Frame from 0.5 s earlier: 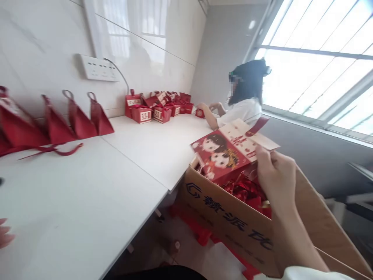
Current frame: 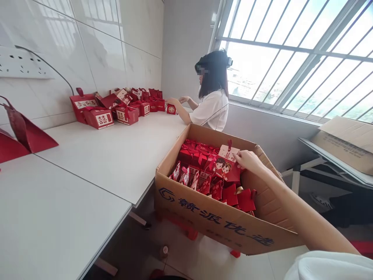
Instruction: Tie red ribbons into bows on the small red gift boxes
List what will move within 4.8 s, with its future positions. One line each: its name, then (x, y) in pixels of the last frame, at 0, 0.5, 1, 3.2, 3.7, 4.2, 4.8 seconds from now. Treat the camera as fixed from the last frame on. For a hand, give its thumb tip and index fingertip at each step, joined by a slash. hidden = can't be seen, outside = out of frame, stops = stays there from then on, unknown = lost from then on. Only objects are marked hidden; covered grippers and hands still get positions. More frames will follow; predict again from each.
red gift pouch with cartoon couple: (226, 164) (172, 149) (192, 139) hidden hidden hidden hidden
right hand: (230, 156)/(239, 161) (193, 126)/(191, 129) (201, 136)/(204, 136) unknown

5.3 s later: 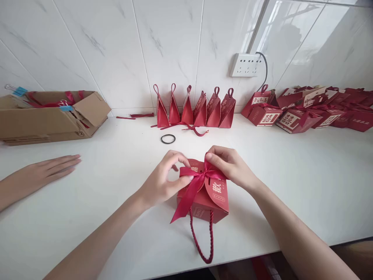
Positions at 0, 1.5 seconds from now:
left hand: (189, 174)/(187, 170) (179, 171)/(165, 181)
right hand: (204, 154)/(212, 165) (210, 171)/(227, 173)

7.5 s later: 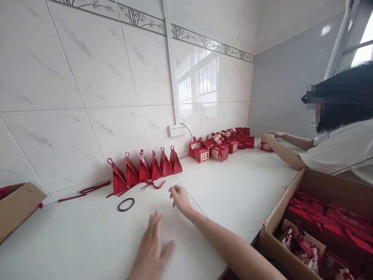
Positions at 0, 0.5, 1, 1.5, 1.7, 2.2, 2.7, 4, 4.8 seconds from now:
small red gift box with ribbon bow: (202, 155) (202, 155) (188, 166) (156, 194) (121, 251) (131, 237) (132, 237) (129, 246) (147, 206)
left hand: (167, 235)/(159, 213) (192, 232)/(187, 210) (195, 229)/(190, 209) (139, 212)/(142, 206) (108, 226)/(122, 219) (111, 232)/(118, 217) (121, 220)/(121, 225) (111, 229)/(115, 228) (122, 239)/(133, 223)
right hand: (173, 189)/(169, 194) (202, 160)/(208, 156) unknown

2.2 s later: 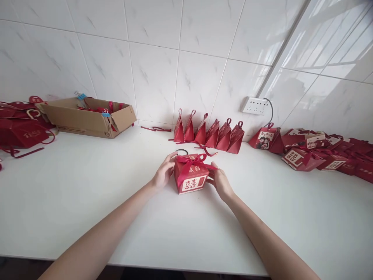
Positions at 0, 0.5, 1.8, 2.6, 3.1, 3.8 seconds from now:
small red gift box with ribbon bow: (191, 174) (193, 175) (191, 180) (215, 159) (208, 163) (197, 168)
left hand: (176, 161)/(179, 154) (184, 157)/(181, 161) (176, 159)/(176, 160) (189, 171)/(193, 165) (184, 191)/(204, 171) (182, 164)/(190, 157)
right hand: (208, 161)/(201, 168) (204, 150)/(201, 165) (206, 180)/(205, 172) (224, 158)/(202, 161) unknown

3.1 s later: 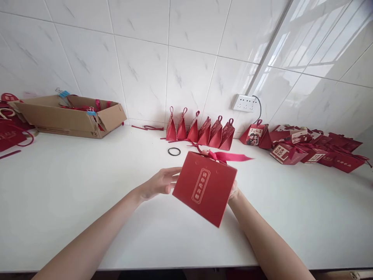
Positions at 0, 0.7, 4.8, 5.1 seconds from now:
small red gift box with ribbon bow: (198, 161) (187, 166) hidden hidden
left hand: (172, 190)/(194, 170) (172, 164)/(181, 156) (174, 171)/(172, 176) unknown

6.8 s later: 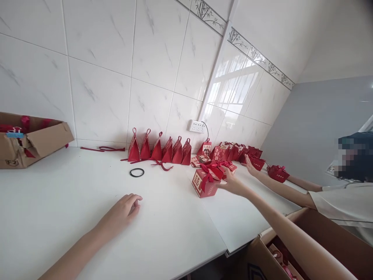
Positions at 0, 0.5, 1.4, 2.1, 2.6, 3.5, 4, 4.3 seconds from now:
small red gift box with ribbon bow: (206, 183) (204, 187) hidden (143, 184) (144, 189) (147, 187) (149, 188) (151, 189)
small red gift box with ribbon bow: (224, 171) (221, 170) (211, 172) stops
left hand: (137, 205)/(141, 205) (137, 205)/(137, 203) (139, 203)/(141, 200) (124, 176)/(131, 172) (145, 188)/(131, 172) (137, 182)/(132, 185) (135, 182)/(134, 187) (135, 183)/(136, 188)
right hand: (215, 182)/(219, 167) (228, 163)/(236, 164) unknown

